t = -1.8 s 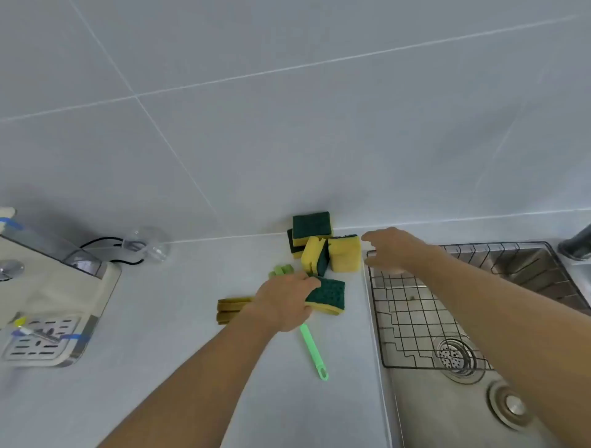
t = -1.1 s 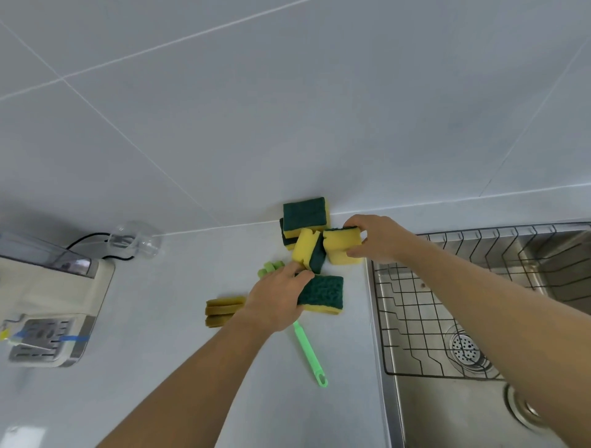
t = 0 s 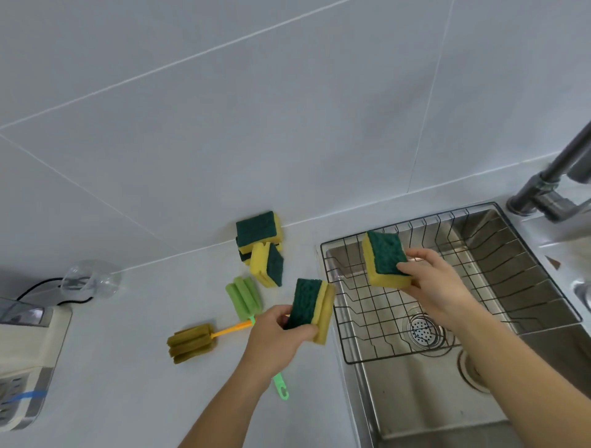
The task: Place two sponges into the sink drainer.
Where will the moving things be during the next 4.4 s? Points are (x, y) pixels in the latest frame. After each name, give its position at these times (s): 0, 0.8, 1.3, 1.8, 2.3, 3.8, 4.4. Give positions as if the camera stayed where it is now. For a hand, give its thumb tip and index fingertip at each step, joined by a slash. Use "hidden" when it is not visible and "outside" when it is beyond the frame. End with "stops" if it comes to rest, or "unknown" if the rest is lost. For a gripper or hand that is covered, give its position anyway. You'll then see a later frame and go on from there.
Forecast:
yellow sponge with textured green pad: (311, 308) (375, 271) (380, 279) (387, 284) (385, 284) (371, 276) (359, 275)
yellow sponge with textured green pad: (385, 259) (425, 269) (424, 272) (424, 271) (421, 272) (383, 267) (389, 268)
left hand: (316, 331)/(310, 315) (392, 281)/(367, 269) (397, 291)/(376, 279) (391, 305)/(379, 255) (386, 301)/(376, 258) (365, 291)/(361, 248) (303, 311)/(305, 291)
right hand: (398, 268)/(401, 256) (435, 277)/(437, 259) (432, 282)/(433, 263) (433, 292)/(425, 243) (427, 293)/(412, 246) (393, 285)/(380, 249) (383, 298)/(382, 287)

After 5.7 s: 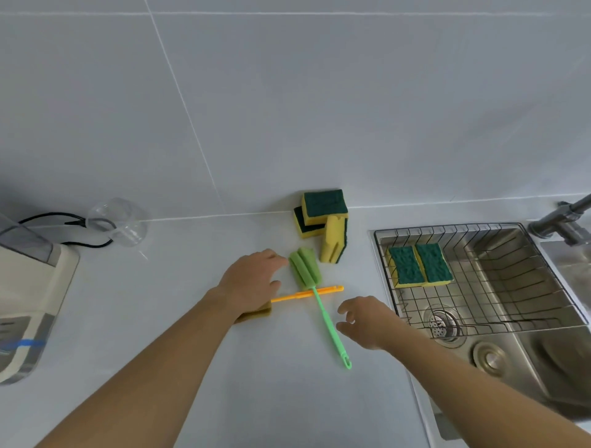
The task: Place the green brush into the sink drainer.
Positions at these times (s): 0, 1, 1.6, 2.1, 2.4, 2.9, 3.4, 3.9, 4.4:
green sponge brush: (319, 299) (315, 300) (341, 307) (398, 329) (446, 317) (460, 303) (444, 301) (444, 301) (456, 298)
left hand: (277, 276)/(288, 256) (291, 266)/(312, 264) (303, 301)/(312, 284) (367, 332)/(371, 308) (421, 323)/(421, 300) (447, 309)/(444, 290) (427, 303)/(427, 289) (433, 305)/(429, 283) (433, 301)/(427, 290)
right hand: (336, 322)/(337, 310) (330, 331)/(332, 327) (377, 319)/(370, 308) (447, 336)/(441, 333) (493, 322)/(484, 314) (496, 298)/(486, 293) (478, 297)/(469, 294) (479, 298)/(469, 294) (508, 298)/(495, 288)

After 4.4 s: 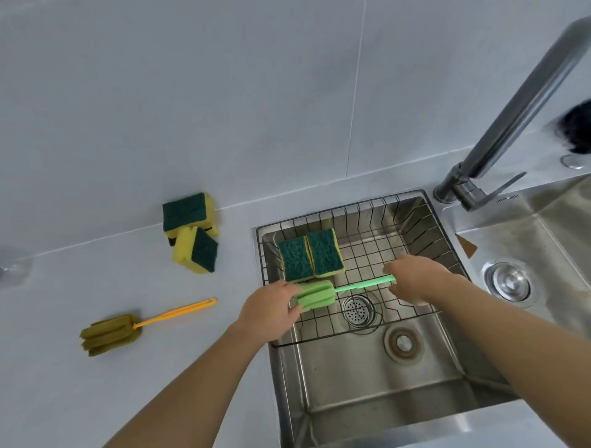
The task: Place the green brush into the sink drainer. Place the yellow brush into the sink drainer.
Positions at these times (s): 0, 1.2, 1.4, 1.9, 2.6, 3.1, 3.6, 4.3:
yellow sponge brush with orange handle: (142, 324) (142, 324) (142, 324) (145, 323) (134, 340) (144, 355) (147, 353) (229, 339)
left hand: (301, 301)/(302, 288) (85, 388)/(91, 369) (77, 369)/(79, 349) (110, 348)/(112, 314) (95, 352)/(98, 330) (98, 353)/(94, 317) (130, 333)/(129, 306) (245, 353)/(238, 308)
right hand: (391, 283)/(385, 271) (198, 342)/(203, 319) (182, 329)/(187, 308) (181, 313)/(186, 308) (168, 338)/(176, 331) (179, 370)/(185, 366) (164, 393)/(164, 393) (223, 331)/(236, 301)

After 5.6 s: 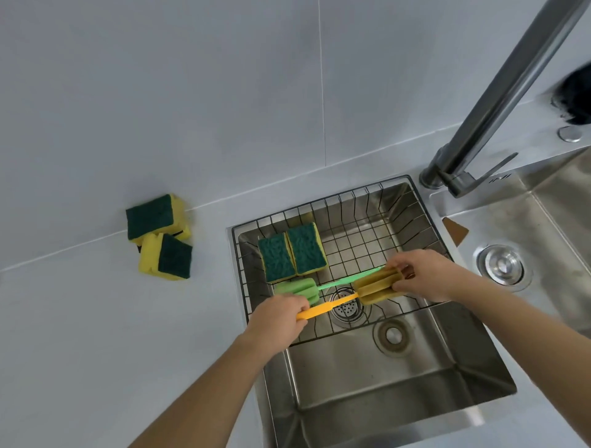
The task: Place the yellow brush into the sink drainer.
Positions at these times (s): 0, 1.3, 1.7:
yellow sponge brush with orange handle: (352, 297) (348, 304) (339, 318)
left hand: (307, 317)/(308, 310) (285, 322)/(294, 323) (201, 344)/(208, 340)
right hand: (392, 288)/(384, 275) (387, 287)/(383, 275) (356, 308)/(358, 302)

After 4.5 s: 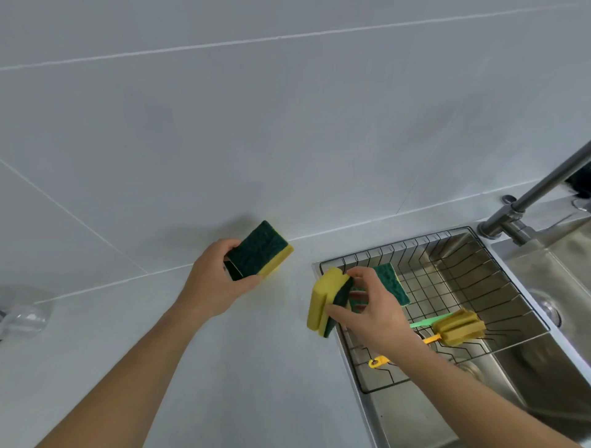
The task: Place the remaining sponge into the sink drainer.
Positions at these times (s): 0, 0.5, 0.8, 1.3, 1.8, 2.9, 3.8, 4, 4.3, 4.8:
yellow sponge with green pad: (260, 249) (339, 280) (361, 284) (367, 281) (371, 288) (370, 291) (361, 297) stops
yellow sponge with green pad: (330, 301) (409, 306) (412, 296) (393, 277) (394, 283) (390, 282) (397, 288) stops
left hand: (261, 276)/(247, 245) (350, 304)/(327, 265) (377, 301)/(347, 264) (385, 302)/(356, 265) (370, 305)/(367, 262) (374, 307)/(362, 264) (324, 333)/(308, 301) (331, 355)/(310, 326) stops
right hand: (327, 308)/(344, 274) (409, 293)/(419, 278) (406, 276)/(417, 272) (384, 270)/(392, 254) (392, 303)/(376, 254) (393, 299)/(374, 253) (365, 288)/(351, 264) (339, 282)/(323, 256) (299, 272)/(281, 248) (260, 269)/(241, 259)

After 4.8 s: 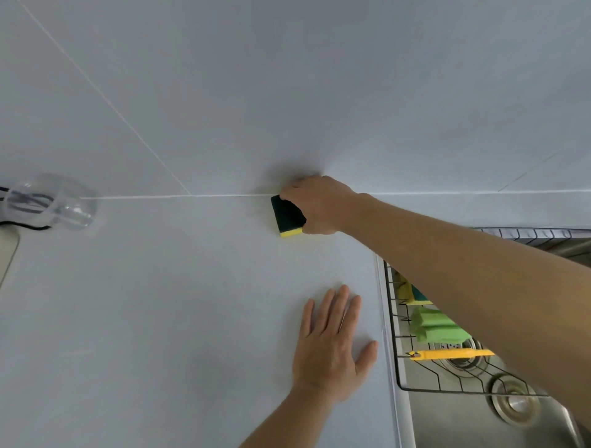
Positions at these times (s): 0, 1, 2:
yellow sponge with dark pad: (292, 214) (529, 266) (498, 276)
right hand: (311, 220)/(291, 202) (519, 281)/(535, 238) (508, 278)/(516, 257)

